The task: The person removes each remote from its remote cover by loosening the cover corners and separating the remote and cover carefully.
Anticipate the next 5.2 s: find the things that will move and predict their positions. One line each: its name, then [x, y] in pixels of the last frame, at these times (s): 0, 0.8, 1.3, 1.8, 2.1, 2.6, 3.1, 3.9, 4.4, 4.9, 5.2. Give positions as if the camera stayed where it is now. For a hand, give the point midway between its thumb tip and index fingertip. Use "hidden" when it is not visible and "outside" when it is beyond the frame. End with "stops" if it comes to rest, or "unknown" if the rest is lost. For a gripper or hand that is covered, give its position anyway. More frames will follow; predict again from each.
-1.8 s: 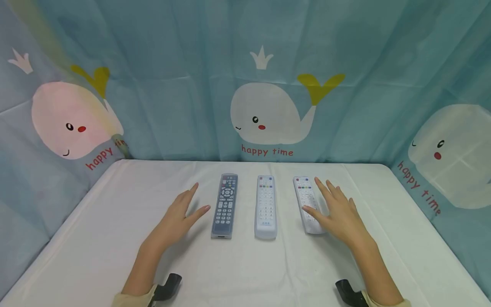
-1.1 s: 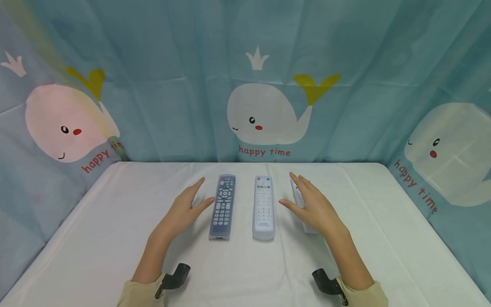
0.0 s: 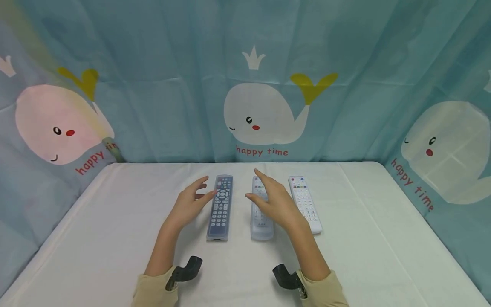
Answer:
black remote control: [220, 208] [220, 208] [220, 208] [220, 208] [220, 208] [220, 204] [221, 198] [220, 189] [220, 185] stops
translucent silicone remote cover: [220, 208] [220, 208] [220, 208] [220, 208] [220, 208] [220, 204] [221, 198] [220, 189] [220, 185] stops
left hand: [205, 185] [206, 192] [205, 197] [205, 206] [206, 207] [206, 204] [205, 199] [204, 188] [201, 182] [204, 184] [205, 184]
right hand: [247, 183] [231, 191] [226, 200] [222, 210] [222, 211] [222, 208] [224, 202] [224, 193] [226, 185] stops

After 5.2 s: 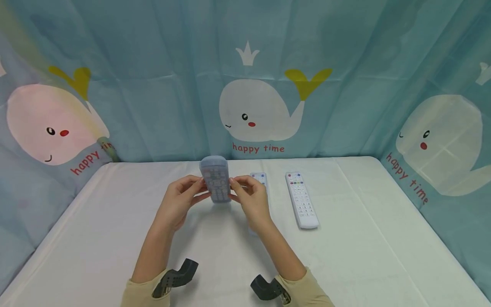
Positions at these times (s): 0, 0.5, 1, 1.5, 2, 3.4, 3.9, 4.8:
black remote control: [217, 181] [218, 183] [222, 193] [222, 199] [222, 199] [217, 202] [212, 196] [200, 188]
translucent silicone remote cover: [217, 181] [218, 183] [222, 190] [222, 196] [222, 198] [217, 201] [212, 196] [199, 187]
left hand: [202, 182] [204, 185] [205, 188] [207, 189] [209, 190] [203, 188] [194, 183] [178, 179]
right hand: [225, 181] [225, 182] [225, 182] [225, 184] [225, 184] [216, 190] [213, 194] [211, 203]

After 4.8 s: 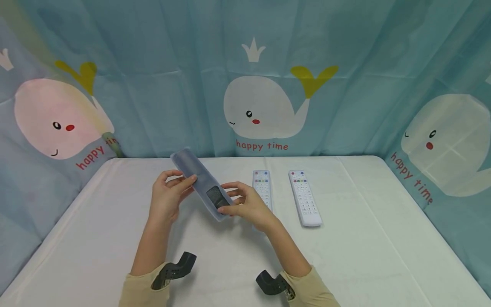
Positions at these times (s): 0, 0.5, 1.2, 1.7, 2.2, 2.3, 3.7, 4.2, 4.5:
black remote control: [204, 184] [207, 185] [217, 192] [221, 198] [222, 198] [221, 198] [218, 192] stops
translucent silicone remote cover: [203, 183] [206, 183] [215, 190] [218, 198] stops
left hand: [183, 176] [188, 177] [208, 185] [218, 191] [219, 192] [218, 193] [216, 175] stops
right hand: [215, 200] [218, 193] [226, 188] [229, 184] [229, 181] [229, 181] [233, 174] stops

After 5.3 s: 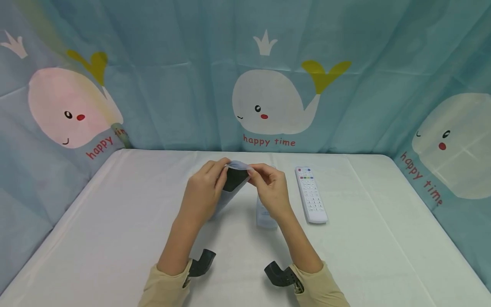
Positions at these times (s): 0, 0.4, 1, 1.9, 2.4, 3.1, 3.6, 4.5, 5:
black remote control: [228, 189] [227, 189] [224, 192] [223, 191] [223, 191] [227, 181] [225, 179] [222, 185] [225, 184]
translucent silicone remote cover: [226, 194] [225, 195] [221, 198] [220, 196] [220, 196] [227, 192] [236, 167] [224, 188] [228, 184]
left hand: [223, 166] [222, 167] [219, 167] [218, 165] [220, 165] [230, 173] [228, 173] [223, 168] [214, 159]
right hand: [242, 170] [239, 171] [234, 174] [237, 170] [238, 168] [238, 168] [236, 169] [231, 170] [223, 177]

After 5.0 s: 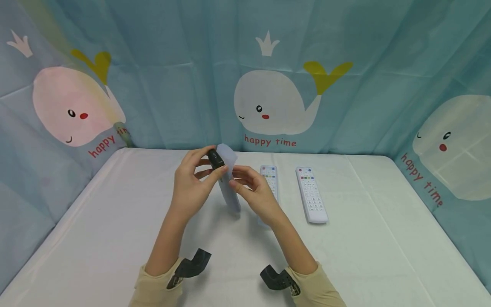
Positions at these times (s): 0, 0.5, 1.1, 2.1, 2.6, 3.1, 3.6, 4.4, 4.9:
black remote control: [226, 183] [225, 180] [223, 180] [206, 169] [205, 169] [205, 169] [206, 169] [205, 170] [218, 168]
translucent silicone remote cover: [229, 183] [227, 180] [224, 179] [210, 169] [209, 169] [209, 169] [210, 168] [210, 170] [224, 167]
left hand: [215, 158] [209, 154] [200, 150] [162, 147] [160, 149] [160, 149] [160, 149] [160, 149] [176, 152]
right hand: [225, 177] [219, 182] [218, 189] [235, 183] [239, 180] [242, 181] [244, 181] [244, 183] [255, 177]

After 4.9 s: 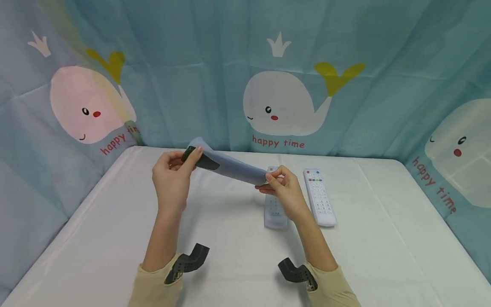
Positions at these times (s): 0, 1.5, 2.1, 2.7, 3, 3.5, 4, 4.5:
black remote control: [227, 168] [215, 162] [204, 159] [194, 163] [200, 162] [215, 163] [220, 165] [230, 167]
translucent silicone remote cover: [232, 167] [243, 169] [245, 169] [232, 187] [238, 184] [247, 183] [251, 182] [257, 186]
left hand: [187, 152] [181, 152] [166, 147] [166, 145] [173, 145] [192, 148] [202, 150] [215, 155]
right hand: [263, 178] [271, 177] [274, 177] [266, 176] [258, 178] [240, 180] [229, 177] [232, 174]

